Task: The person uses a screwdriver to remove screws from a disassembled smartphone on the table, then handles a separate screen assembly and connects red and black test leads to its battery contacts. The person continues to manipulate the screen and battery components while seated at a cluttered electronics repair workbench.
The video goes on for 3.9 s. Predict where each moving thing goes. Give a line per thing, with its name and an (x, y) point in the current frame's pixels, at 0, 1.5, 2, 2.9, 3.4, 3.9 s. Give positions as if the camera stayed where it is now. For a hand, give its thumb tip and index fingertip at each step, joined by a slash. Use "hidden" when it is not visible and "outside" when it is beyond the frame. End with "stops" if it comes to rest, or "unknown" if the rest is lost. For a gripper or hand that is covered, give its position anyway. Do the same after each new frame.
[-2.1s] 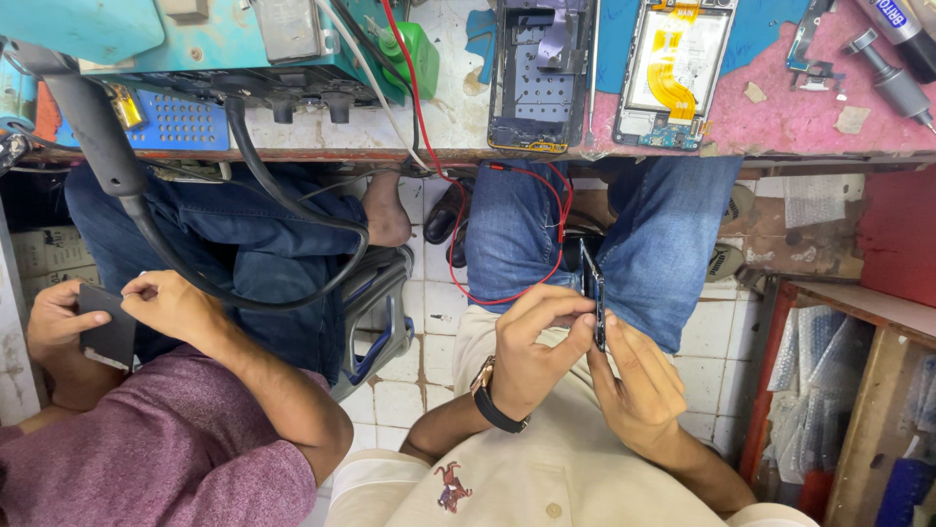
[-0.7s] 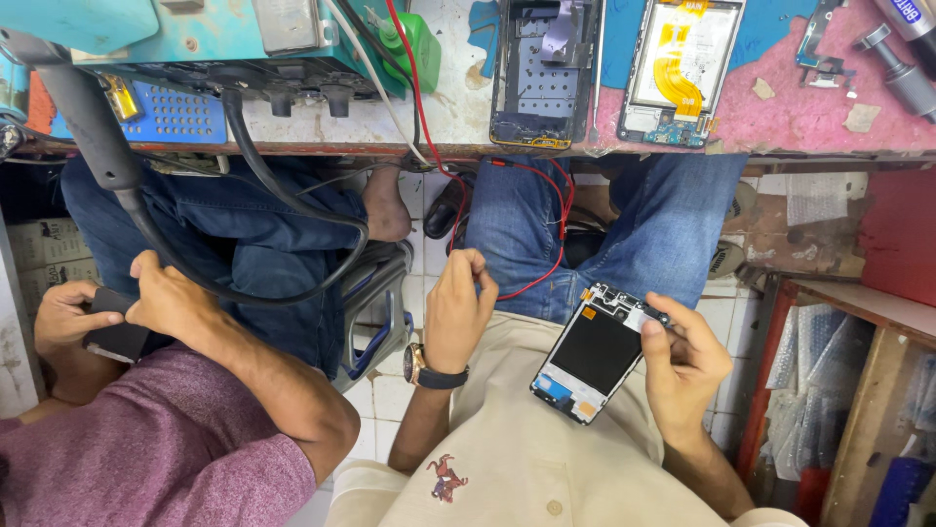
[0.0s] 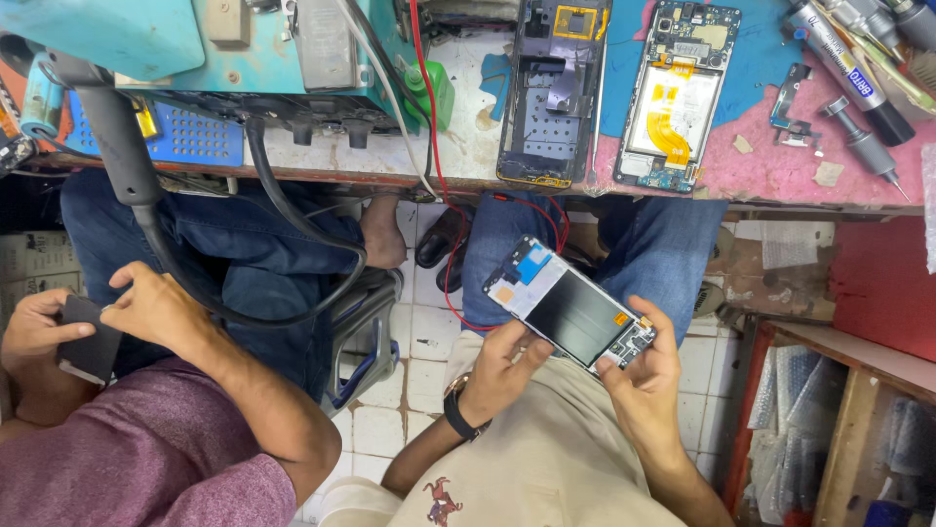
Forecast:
phone screen assembly with black panel and blue patch: (570, 307) (495, 289) (517, 288) (615, 365) (638, 356) (638, 356)
left hand: (549, 348)/(557, 326) (478, 327)/(509, 267) (498, 330)/(521, 270) (601, 372)/(610, 345) (622, 344)/(628, 314) (609, 437)/(656, 381)
right hand: (599, 357)/(631, 299) (644, 192)/(662, 152) (658, 188)/(686, 152) (714, 241)/(734, 221) (739, 235)/(762, 242) (668, 412)/(684, 409)

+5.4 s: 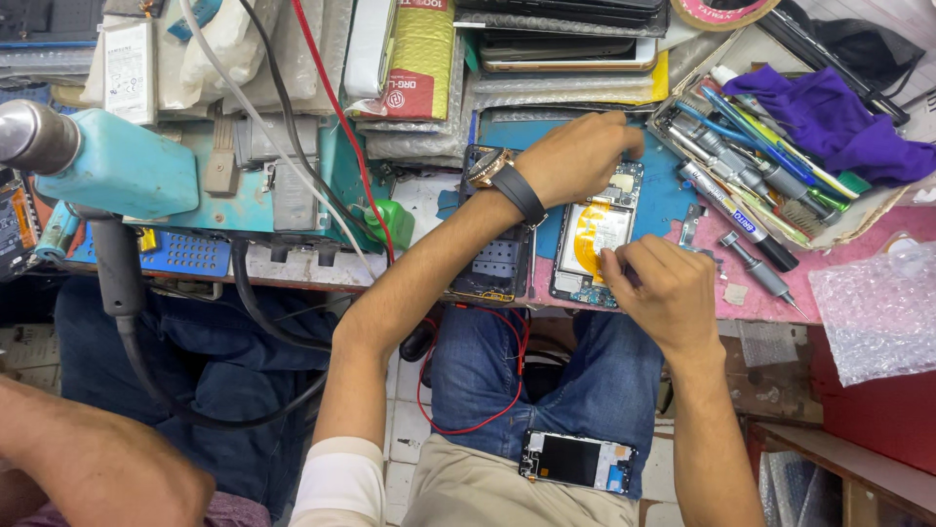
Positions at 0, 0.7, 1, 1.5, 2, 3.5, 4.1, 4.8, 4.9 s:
gray precision screwdriver: (759, 268) (759, 268) (759, 268) (768, 258) (776, 261) (682, 190) (678, 186) stops
left hand: (612, 155)/(633, 156) (622, 171)/(626, 171) (610, 154)/(631, 151) (590, 225)/(603, 168) (590, 219)/(602, 163) (582, 173)/(597, 165) (592, 173)/(596, 167) (592, 166)/(604, 165) (591, 167)/(604, 162)
right hand: (606, 250)/(626, 268) (601, 244)/(619, 259) (615, 248)/(629, 258) (742, 241)/(750, 227) (755, 274)/(770, 252) (633, 192)/(679, 171) (649, 189)/(676, 161) (666, 193)/(673, 149) (651, 189)/(674, 154)

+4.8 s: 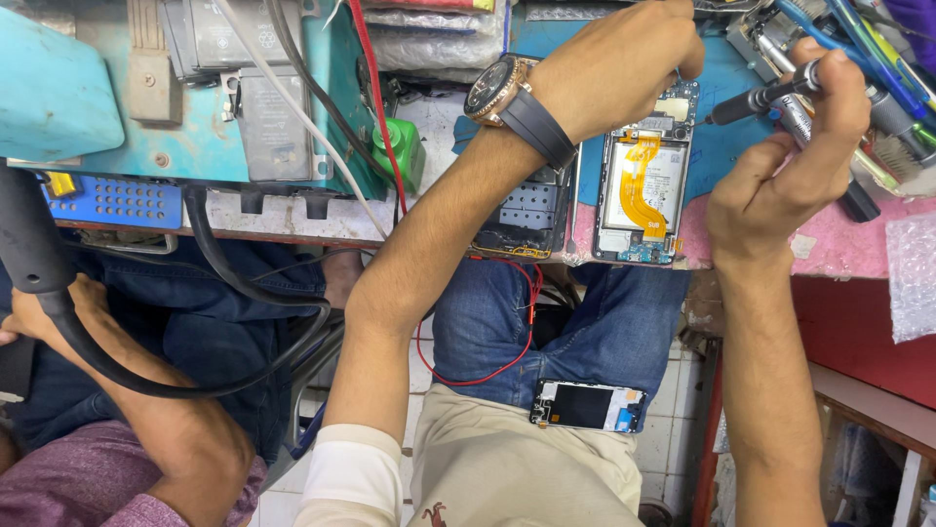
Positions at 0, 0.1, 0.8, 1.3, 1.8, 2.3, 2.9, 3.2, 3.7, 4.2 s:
gray precision screwdriver: (760, 98) (766, 98) (786, 96) (798, 90) (834, 93) (903, 98) outside (877, 94) (821, 91) (816, 90)
left hand: (664, 72)/(682, 70) (663, 72)/(682, 67) (678, 71)/(686, 65) (691, 101)/(698, 90) (691, 105)/(687, 99) (666, 101)/(666, 101) (737, 120)/(736, 110) (689, 82)/(691, 73) (665, 111)/(681, 78) (632, 168)/(680, 81)
right hand: (789, 117)/(837, 51) (764, 110)/(837, 60) (755, 114)/(850, 72) (775, 117)/(880, 70) (798, 116)/(919, 91) (843, 109)/outside (903, 105)/outside (818, 105)/(927, 83) (783, 103)/(871, 79) (789, 91)/(876, 77)

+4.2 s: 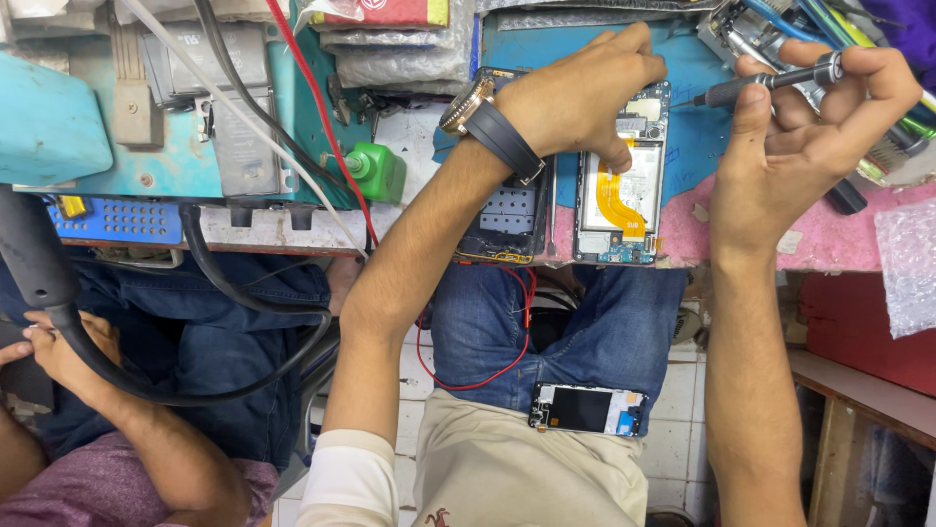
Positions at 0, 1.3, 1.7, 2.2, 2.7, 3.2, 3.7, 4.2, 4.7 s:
phone screen assembly with black panel and blue patch: (588, 410) (588, 410) (588, 410) (588, 410) (588, 410) (588, 410) (588, 410) (574, 407) (556, 404)
gray precision screwdriver: (763, 83) (769, 82) (772, 81) (819, 85) (873, 133) (792, 187) (798, 198) stops
phone motherboard with orange flex cable: (639, 119) (638, 115) (643, 113) (655, 110) (665, 123) (689, 146) (687, 159) (682, 156) (641, 148)
left hand: (611, 169)/(652, 82) (608, 168)/(651, 61) (652, 95)/(645, 71) (665, 82)/(666, 69) (676, 91)/(686, 77) (708, 114)/(724, 104) (718, 128)/(744, 115) (705, 118)/(737, 101) (651, 106)/(679, 90)
right hand: (752, 85)/(834, 68) (757, 109)/(836, 66) (769, 100)/(860, 65) (833, 81)/(887, 82) (900, 149)/(887, 124) (795, 229)/(805, 194) (729, 291)/(746, 283) (561, 414)/(564, 385) (569, 414)/(567, 400)

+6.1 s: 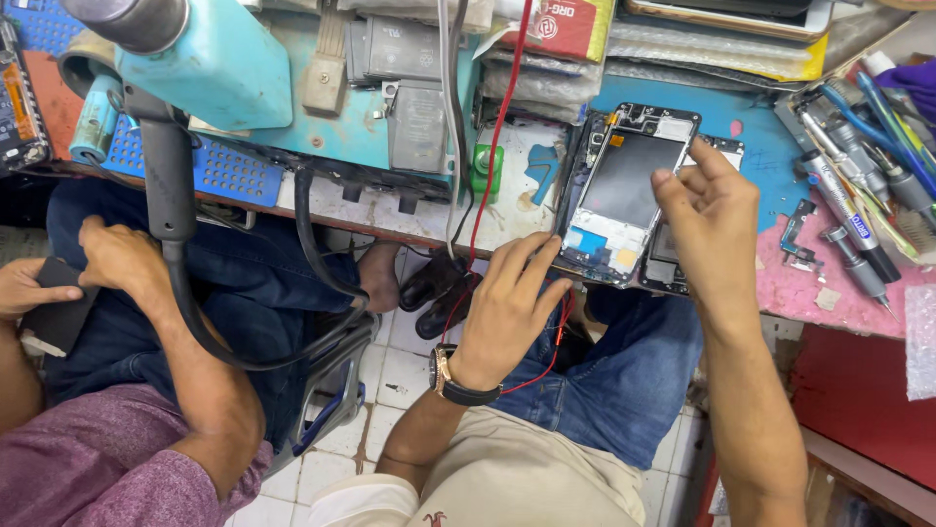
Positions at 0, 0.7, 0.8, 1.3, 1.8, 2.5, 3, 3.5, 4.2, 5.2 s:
phone screen assembly with black panel and blue patch: (629, 190) (611, 208) stops
red multi-connector cable: (559, 334) (559, 334) (559, 334) (564, 335) (564, 351) (567, 376) (475, 379) (478, 362) (535, 356) (536, 358)
left hand: (566, 286)/(556, 237) (515, 367)/(510, 341) (531, 388)/(529, 354) (544, 408)/(543, 377) (560, 406)/(550, 378) (560, 408)/(548, 391) (481, 404)/(471, 396) (489, 379)/(478, 366) (435, 309)/(425, 296) (445, 315)/(430, 288)
right hand: (658, 177)/(674, 135) (633, 312)/(630, 302) (593, 315)/(601, 295) (574, 317)/(578, 307) (583, 331)/(586, 325) (600, 354)/(604, 352) (550, 372)/(556, 347) (532, 369)/(535, 337) (543, 341)/(538, 328) (543, 345)/(540, 335)

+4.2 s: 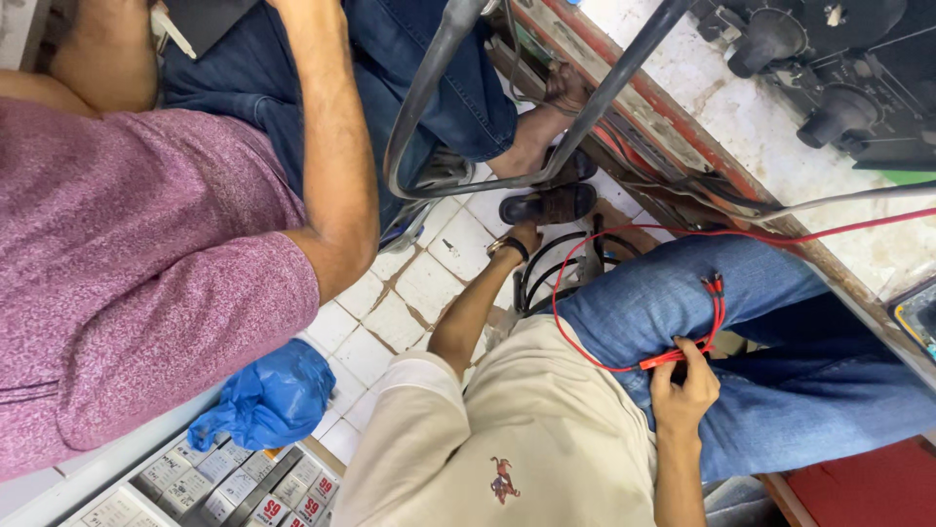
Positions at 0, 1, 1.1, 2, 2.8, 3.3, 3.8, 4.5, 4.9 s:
red multi-connector cable: (663, 359) (654, 358) (651, 356) (655, 353) (660, 361) (652, 351) (658, 348) (643, 345) (628, 355)
left hand: (548, 229)/(545, 208) (550, 239)/(551, 202) (552, 240)/(553, 203) (555, 247)/(555, 216) (542, 236)/(543, 204) (548, 245)/(549, 214) (548, 248)/(549, 218) (549, 211)/(571, 168) (559, 243)/(556, 238)
right hand: (674, 347)/(682, 334) (664, 348)/(671, 339) (661, 346)/(668, 338) (664, 343)/(671, 330) (668, 344)/(675, 327) (659, 340)/(664, 331) (667, 338)/(674, 325) (653, 341)/(657, 327) (634, 354)/(643, 334)

